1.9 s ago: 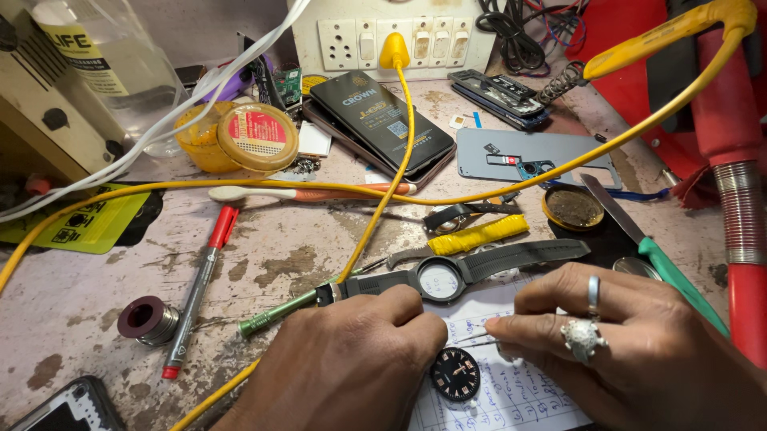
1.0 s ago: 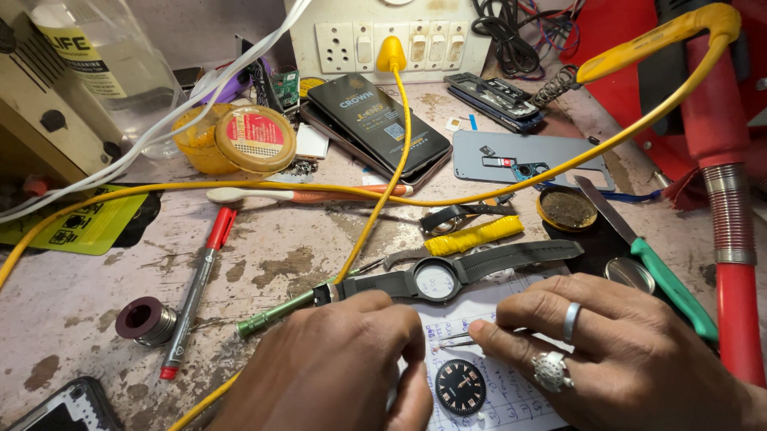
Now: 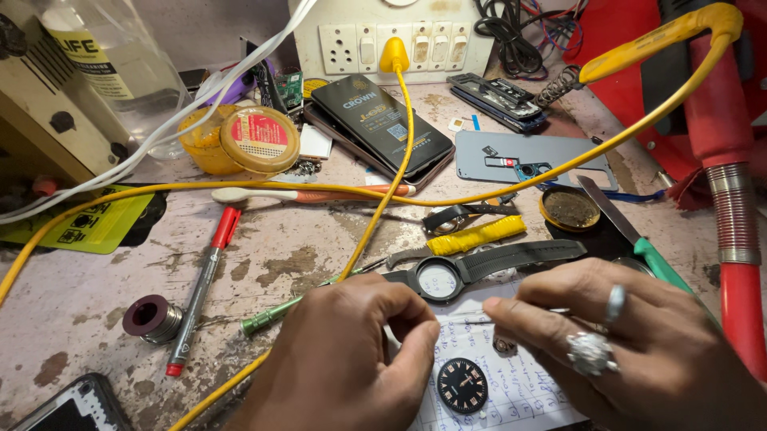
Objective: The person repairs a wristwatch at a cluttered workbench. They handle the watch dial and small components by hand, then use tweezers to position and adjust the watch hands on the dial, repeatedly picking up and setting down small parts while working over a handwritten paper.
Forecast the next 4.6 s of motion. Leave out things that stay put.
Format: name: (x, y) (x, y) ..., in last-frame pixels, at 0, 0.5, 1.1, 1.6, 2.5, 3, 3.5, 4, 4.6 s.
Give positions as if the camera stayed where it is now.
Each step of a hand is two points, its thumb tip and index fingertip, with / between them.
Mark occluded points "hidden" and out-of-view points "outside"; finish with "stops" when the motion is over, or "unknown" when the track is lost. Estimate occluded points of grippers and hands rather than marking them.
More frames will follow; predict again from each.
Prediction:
black round watch dial: (463, 385) (463, 385) (463, 385) (463, 385) (463, 385) (442, 354) (434, 350) (429, 346) (427, 344)
metal tweezers: (482, 318) (499, 292) (500, 284) (499, 302) (525, 287) (489, 310) (476, 331) (469, 334) (463, 337)
tiny watch hand: hidden hidden (454, 285) (467, 289) (500, 276) (461, 309) (453, 329) (444, 339) (438, 339)
left hand: (431, 334)/(425, 333) (443, 303)/(439, 323) (444, 285)/(450, 293) (458, 292)/(463, 298) (477, 414)/(444, 312) (455, 398)/(434, 336) (440, 392)/(432, 326) (443, 390)/(428, 316) (437, 379)/(420, 285)
right hand: (513, 339)/(494, 304) (530, 308)/(528, 281) (547, 312)/(526, 288) (529, 321)/(508, 298) (550, 298)/(541, 287) (517, 311)/(506, 303) (503, 340)/(496, 335) (492, 348)/(481, 341) (484, 346)/(477, 338)

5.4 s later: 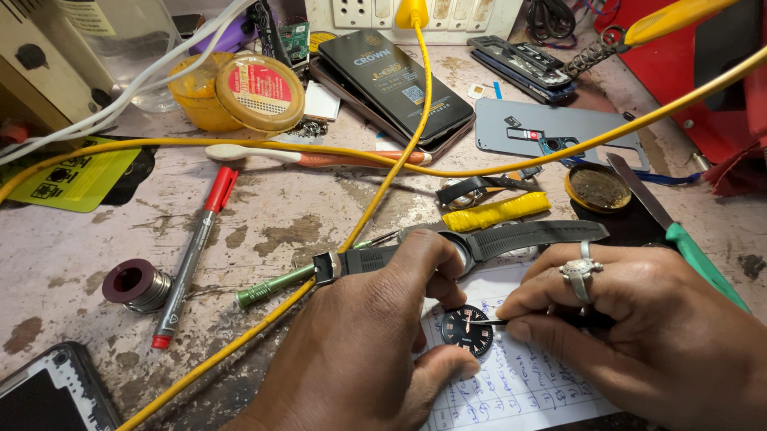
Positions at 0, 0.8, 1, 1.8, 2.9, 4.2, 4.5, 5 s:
black round watch dial: (466, 332) (485, 328) (492, 327) (497, 324) (496, 325) (494, 326) (495, 326) (489, 328)
metal tweezers: (496, 322) (508, 320) (519, 315) stops
tiny watch hand: (467, 324) hidden hidden hidden hidden hidden hidden (488, 320)
left hand: (470, 372)/(452, 275) (475, 370)/(476, 336) (474, 362)/(480, 340) (483, 363)/(486, 335) (483, 361)/(489, 331) (487, 365)/(482, 333) (488, 365)/(483, 334) (479, 369)/(466, 305)
right hand: (523, 336)/(510, 321) (532, 336)/(521, 319) (545, 329)/(533, 313) (556, 333)/(542, 310) (553, 331)/(538, 311) (556, 332)/(542, 307) (556, 332)/(542, 310) (552, 335)/(534, 312)

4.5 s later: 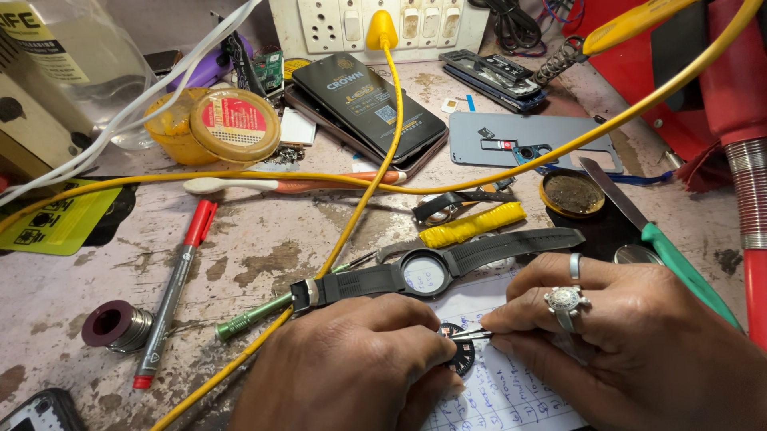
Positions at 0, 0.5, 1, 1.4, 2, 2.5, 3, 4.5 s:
black round watch dial: (454, 350) (449, 352) (437, 351) (435, 351) (434, 352) (434, 352) (435, 352) (437, 358)
metal tweezers: (479, 334) (475, 337) (459, 344) (454, 341) (452, 345) (452, 345) (451, 345) (455, 351)
left hand: (448, 390)/(444, 358) (441, 393)/(426, 330) (448, 390)/(421, 290) (433, 392)/(414, 287) (431, 389)/(415, 281) (432, 390)/(412, 280) (433, 392)/(415, 279) (430, 396)/(414, 278)
right hand: (513, 352)/(498, 330) (509, 355)/(491, 333) (513, 370)/(475, 343) (519, 367)/(474, 343) (520, 365)/(473, 348) (523, 368)/(470, 348) (519, 373)/(468, 352) (530, 382)/(468, 357)

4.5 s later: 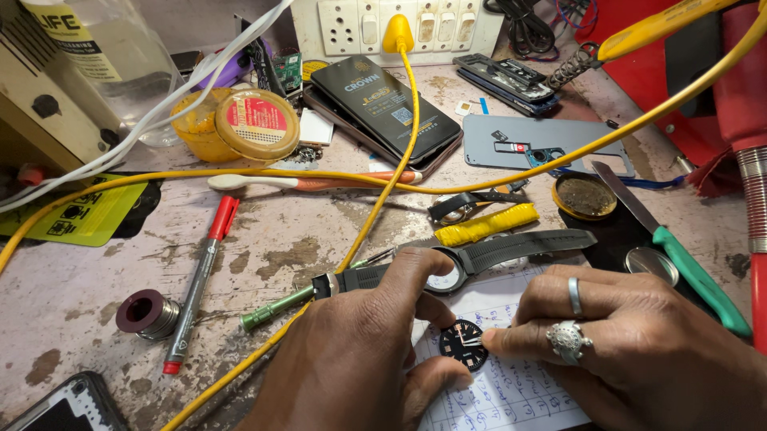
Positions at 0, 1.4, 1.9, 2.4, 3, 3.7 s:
black round watch dial: (463, 346) (467, 343) (459, 323) (499, 326) (502, 325) (509, 326)
metal tweezers: (478, 341) (485, 325) (540, 299) (572, 309) (592, 294) (595, 294)
tiny watch hand: (460, 338) (466, 336) (457, 317) (477, 317) (502, 317) (509, 318)
left hand: (456, 381)/(440, 271) (461, 386)/(446, 265) (461, 351)/(442, 243) (523, 366)/(453, 224) (533, 371)/(448, 209) (539, 374)/(447, 204)
right hand: (549, 371)/(491, 346) (538, 344)/(501, 326) (529, 332)/(504, 285) (537, 341)/(493, 287) (549, 326)/(527, 294) (550, 324)/(531, 304)

